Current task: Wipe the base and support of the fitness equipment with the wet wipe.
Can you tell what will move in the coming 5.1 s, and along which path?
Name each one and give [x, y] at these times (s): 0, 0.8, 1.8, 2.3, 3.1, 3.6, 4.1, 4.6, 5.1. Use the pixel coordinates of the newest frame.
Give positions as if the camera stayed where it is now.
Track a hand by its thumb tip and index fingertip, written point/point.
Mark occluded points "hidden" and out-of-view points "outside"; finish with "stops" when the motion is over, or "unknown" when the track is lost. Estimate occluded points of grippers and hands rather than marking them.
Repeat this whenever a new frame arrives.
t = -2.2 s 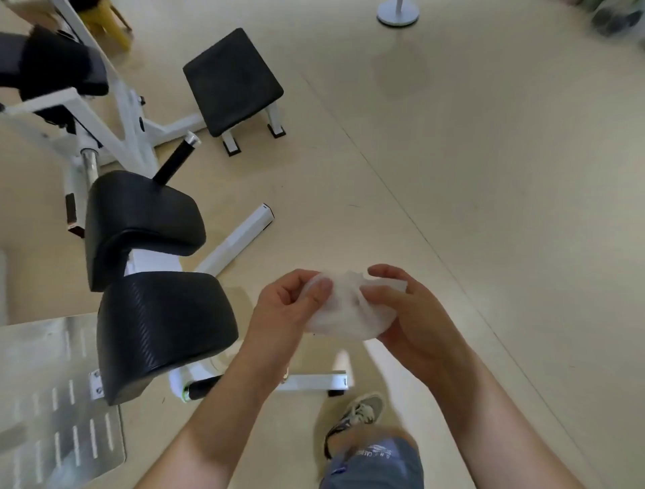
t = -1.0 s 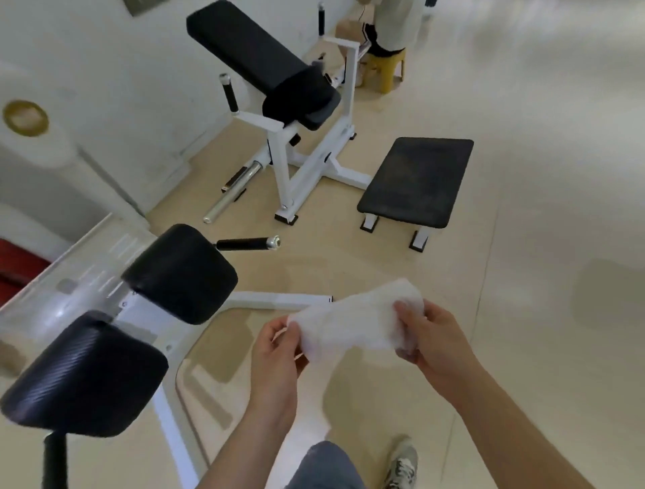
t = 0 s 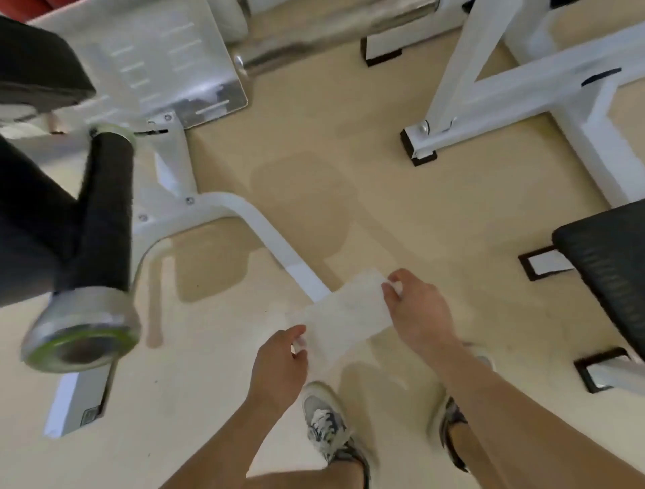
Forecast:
white wet wipe: [346, 316] [368, 320] [300, 247] [315, 262] [289, 235] [225, 196] [260, 212] [266, 218] [245, 193]
left hand: [298, 347]/[306, 324] [316, 320]/[327, 315] [315, 259]/[306, 270] [309, 255]/[302, 266] [287, 239]/[287, 244] [235, 196]/[226, 190] [245, 198]/[231, 211] [250, 204]/[234, 212] [261, 208]/[243, 195]
right hand: [390, 277]/[392, 274] [333, 325]/[351, 298] [345, 265]/[339, 256] [335, 267]/[327, 257] [292, 251]/[290, 244] [285, 254]/[289, 250] [286, 255]/[292, 249] [288, 249]/[293, 246] [289, 252]/[289, 242]

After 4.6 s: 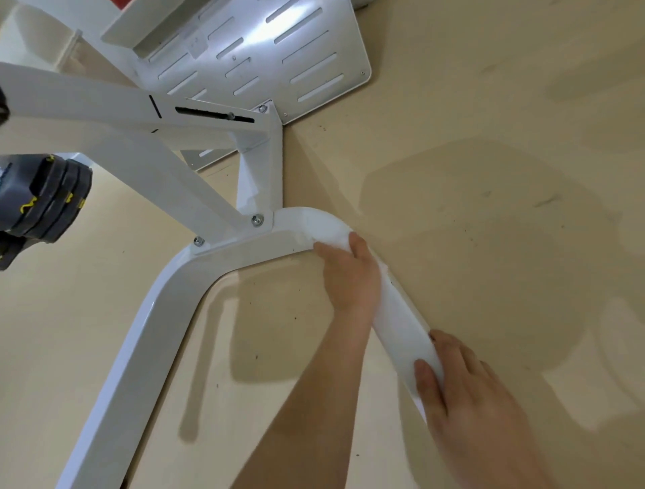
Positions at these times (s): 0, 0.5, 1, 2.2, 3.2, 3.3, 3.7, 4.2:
white wet wipe: [378, 262] [342, 212] [311, 242] [483, 425] [552, 471] outside [474, 392] hidden
left hand: [350, 233]/[322, 245] [369, 243]/[340, 216] [315, 202]/[313, 218] outside outside outside [466, 348]/[436, 381] unknown
right hand: [426, 353]/[434, 337] [427, 361]/[425, 327] [422, 354]/[416, 321] [564, 387]/[542, 351] outside outside outside unknown

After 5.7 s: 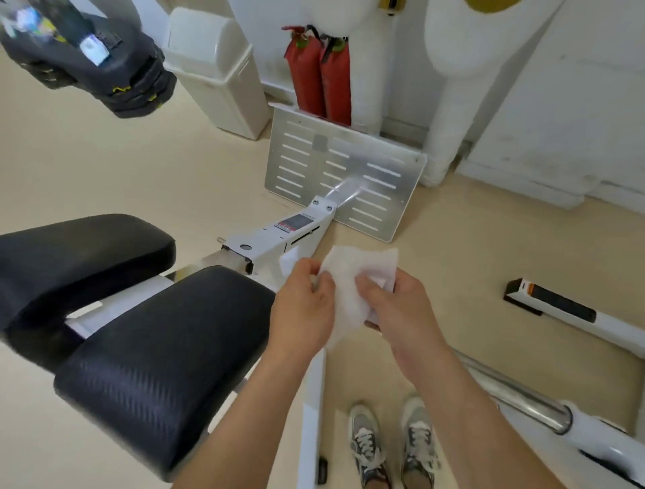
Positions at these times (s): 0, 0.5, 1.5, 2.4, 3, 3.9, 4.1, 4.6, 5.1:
white wet wipe: [353, 282] [299, 250] [307, 233] [330, 217] [322, 233] [310, 261] [315, 247] [308, 290] [308, 295]
left hand: [326, 267]/[330, 270] [297, 239]/[298, 239] [294, 223]/[296, 231] [313, 226]/[314, 217] [313, 227]/[315, 215] [312, 228]/[314, 217] [312, 228]/[315, 217] [310, 243]/[320, 228] [295, 295]/[304, 283]
right hand: [359, 280]/[352, 270] [298, 240]/[288, 239] [289, 230]/[295, 232] [323, 215]/[320, 217] [317, 236]/[312, 235] [298, 274]/[304, 264] [300, 264]/[310, 248] [303, 297]/[311, 297] [297, 296]/[309, 293]

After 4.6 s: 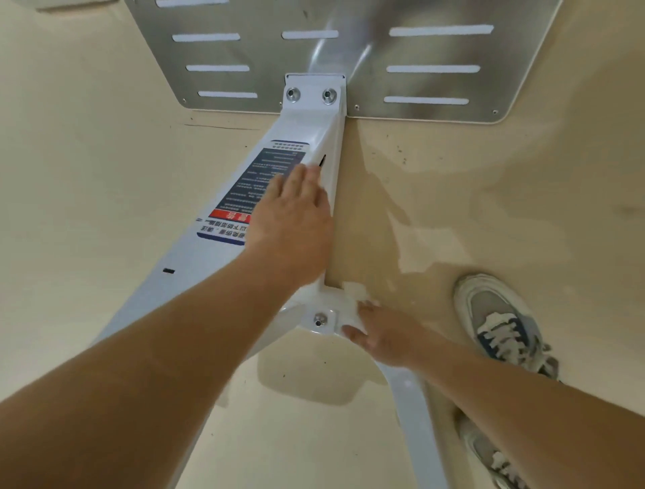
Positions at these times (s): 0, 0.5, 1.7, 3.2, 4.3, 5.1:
white wet wipe: [353, 300] [355, 301] hidden hidden outside hidden
left hand: [318, 226]/[328, 173] [332, 325]/[338, 285] unknown
right hand: [348, 328]/[361, 305] [335, 322]/[354, 291] unknown

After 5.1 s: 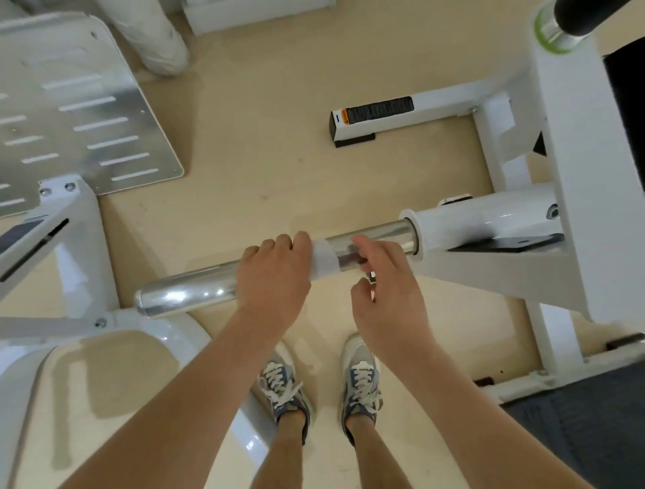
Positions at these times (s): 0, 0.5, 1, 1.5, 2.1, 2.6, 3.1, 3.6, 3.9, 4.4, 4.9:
white wet wipe: [321, 258] [387, 232] [443, 244] [469, 222] [465, 349] outside [630, 251] [594, 217] [576, 200] [547, 85] [564, 79]
left hand: [291, 287]/[290, 257] [393, 275]/[392, 213] [443, 212]/[442, 212] [440, 236]/[463, 184] [505, 326]/[478, 305] [578, 209]/[603, 207] [523, 248]/[547, 224] [554, 237]/[588, 211] [522, 266]/[584, 232] [588, 88]/[581, 86] [544, 59]/[529, 66]
right hand: [367, 280]/[353, 237] [397, 265]/[387, 269] [452, 255]/[441, 264] [448, 247]/[438, 247] [495, 313]/[500, 347] outside [518, 142]/[609, 70] [519, 132]/[625, 61] [549, 171]/outside [578, 50]/[578, 43] [595, 52]/[572, 86]

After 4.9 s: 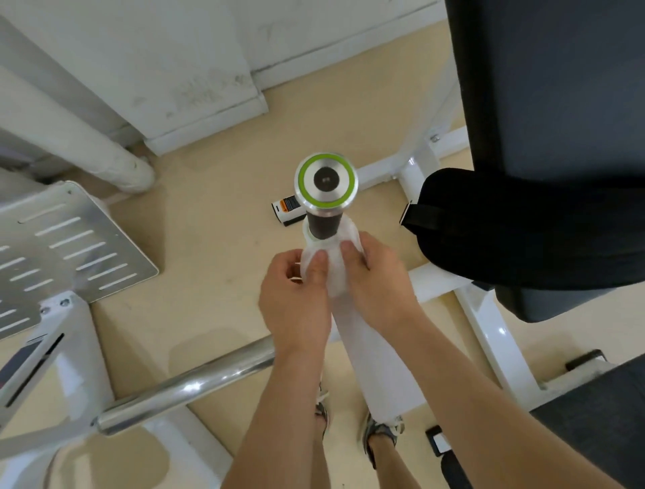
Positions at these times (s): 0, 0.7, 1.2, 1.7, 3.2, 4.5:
white wet wipe: [334, 257] [329, 241] [358, 200] [333, 159] [334, 196] [371, 317]
left hand: [315, 249]/[310, 252] [305, 219]/[315, 207] [313, 213]/[313, 187] [292, 140]/[305, 127] [292, 136]/[309, 150] [376, 326]/[365, 280]
right hand: [347, 239]/[344, 257] [331, 234]/[310, 214] [340, 226]/[344, 178] [353, 125]/[324, 154] [362, 219]/[374, 255] [380, 344]/[370, 328]

